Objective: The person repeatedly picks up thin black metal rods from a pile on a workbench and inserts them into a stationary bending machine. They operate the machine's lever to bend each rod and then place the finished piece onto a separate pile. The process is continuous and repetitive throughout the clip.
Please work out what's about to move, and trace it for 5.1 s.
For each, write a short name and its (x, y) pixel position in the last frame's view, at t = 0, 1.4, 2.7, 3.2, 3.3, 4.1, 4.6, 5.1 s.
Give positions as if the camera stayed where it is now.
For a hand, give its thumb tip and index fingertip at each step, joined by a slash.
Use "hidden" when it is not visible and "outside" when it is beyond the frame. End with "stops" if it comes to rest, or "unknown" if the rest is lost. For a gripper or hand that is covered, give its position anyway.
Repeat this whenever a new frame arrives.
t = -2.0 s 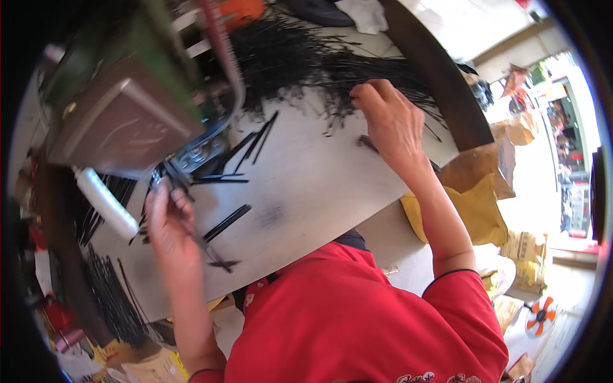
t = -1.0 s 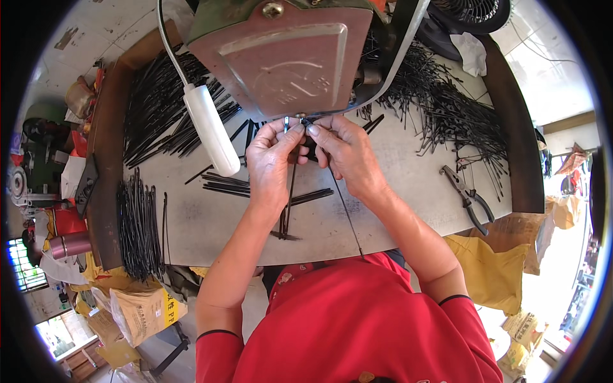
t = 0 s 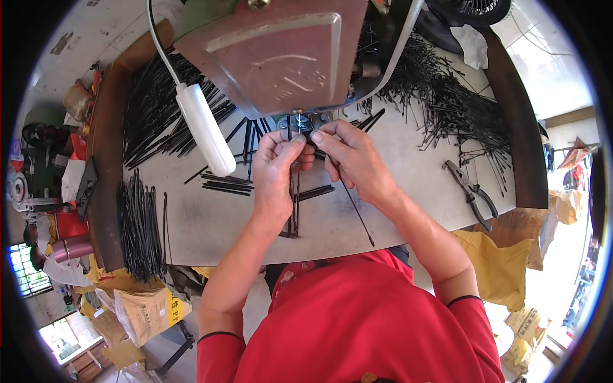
folding black metal rib assembly: (294, 193) (294, 191) (319, 190) (315, 191) (319, 189) (313, 203) (170, 234) hidden
long thin black rod: (350, 198) (354, 192) (348, 195) (342, 197) (342, 195) (347, 206) (187, 228) hidden
short black metal strut: hidden hidden hidden hidden hidden hidden (364, 132) (349, 134)
left hand: (298, 136)/(296, 137) (298, 134)/(295, 132) (301, 128)/(292, 131) (302, 125)/(290, 131) (303, 128)/(290, 134) (299, 133)/(284, 137) (171, 203)/(160, 192) (312, 207)/(314, 199)
right hand: (318, 136)/(315, 143) (313, 129)/(310, 137) (314, 128)/(308, 137) (314, 133)/(307, 137) (317, 135)/(308, 140) (314, 139)/(308, 149) (363, 142)/(361, 133) (347, 160)/(353, 158)

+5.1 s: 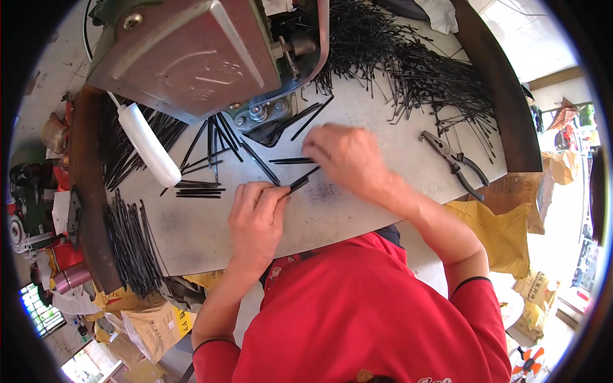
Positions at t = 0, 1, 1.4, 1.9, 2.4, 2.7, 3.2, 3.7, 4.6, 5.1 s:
short black metal strut: hidden (300, 153) (278, 147) (273, 162) (258, 162) (264, 154) (243, 128) (250, 126) (253, 124) (242, 122)
short thin metal wire: hidden (351, 102) (311, 131) (305, 132) (308, 133) (299, 137) (274, 120) (269, 120) (270, 119) hidden
left hand: (284, 199)/(284, 191) (260, 170)/(263, 164) (261, 162)/(258, 155) (253, 176)/(249, 166) (247, 168)/(242, 162) (254, 162)/(248, 157) (243, 125)/(241, 112) (250, 127)/(250, 112) (252, 127)/(253, 113) (244, 127)/(249, 112)
right hand: (314, 146)/(320, 142) (361, 116)/(350, 116) (328, 145)/(318, 139) (315, 145)/(306, 135) (322, 147)/(316, 139) (316, 151)/(312, 140) (296, 132)/(290, 123) (296, 132)/(287, 118) (295, 133)/(284, 116) (278, 127)/(283, 122)

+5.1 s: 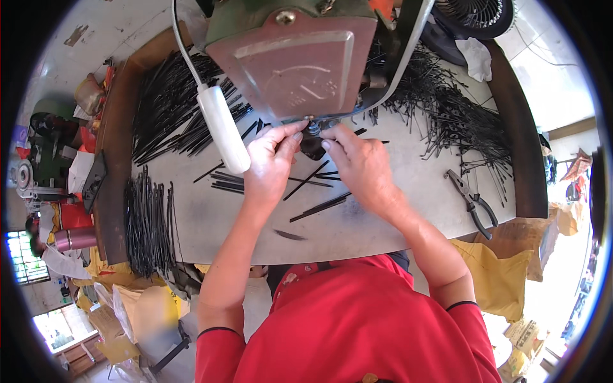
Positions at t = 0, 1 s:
short black metal strut: (295, 132) (276, 136)
left hand: (297, 137)/(303, 124) (275, 150)/(278, 137)
right hand: (329, 144)/(333, 140) (400, 169)/(409, 144)

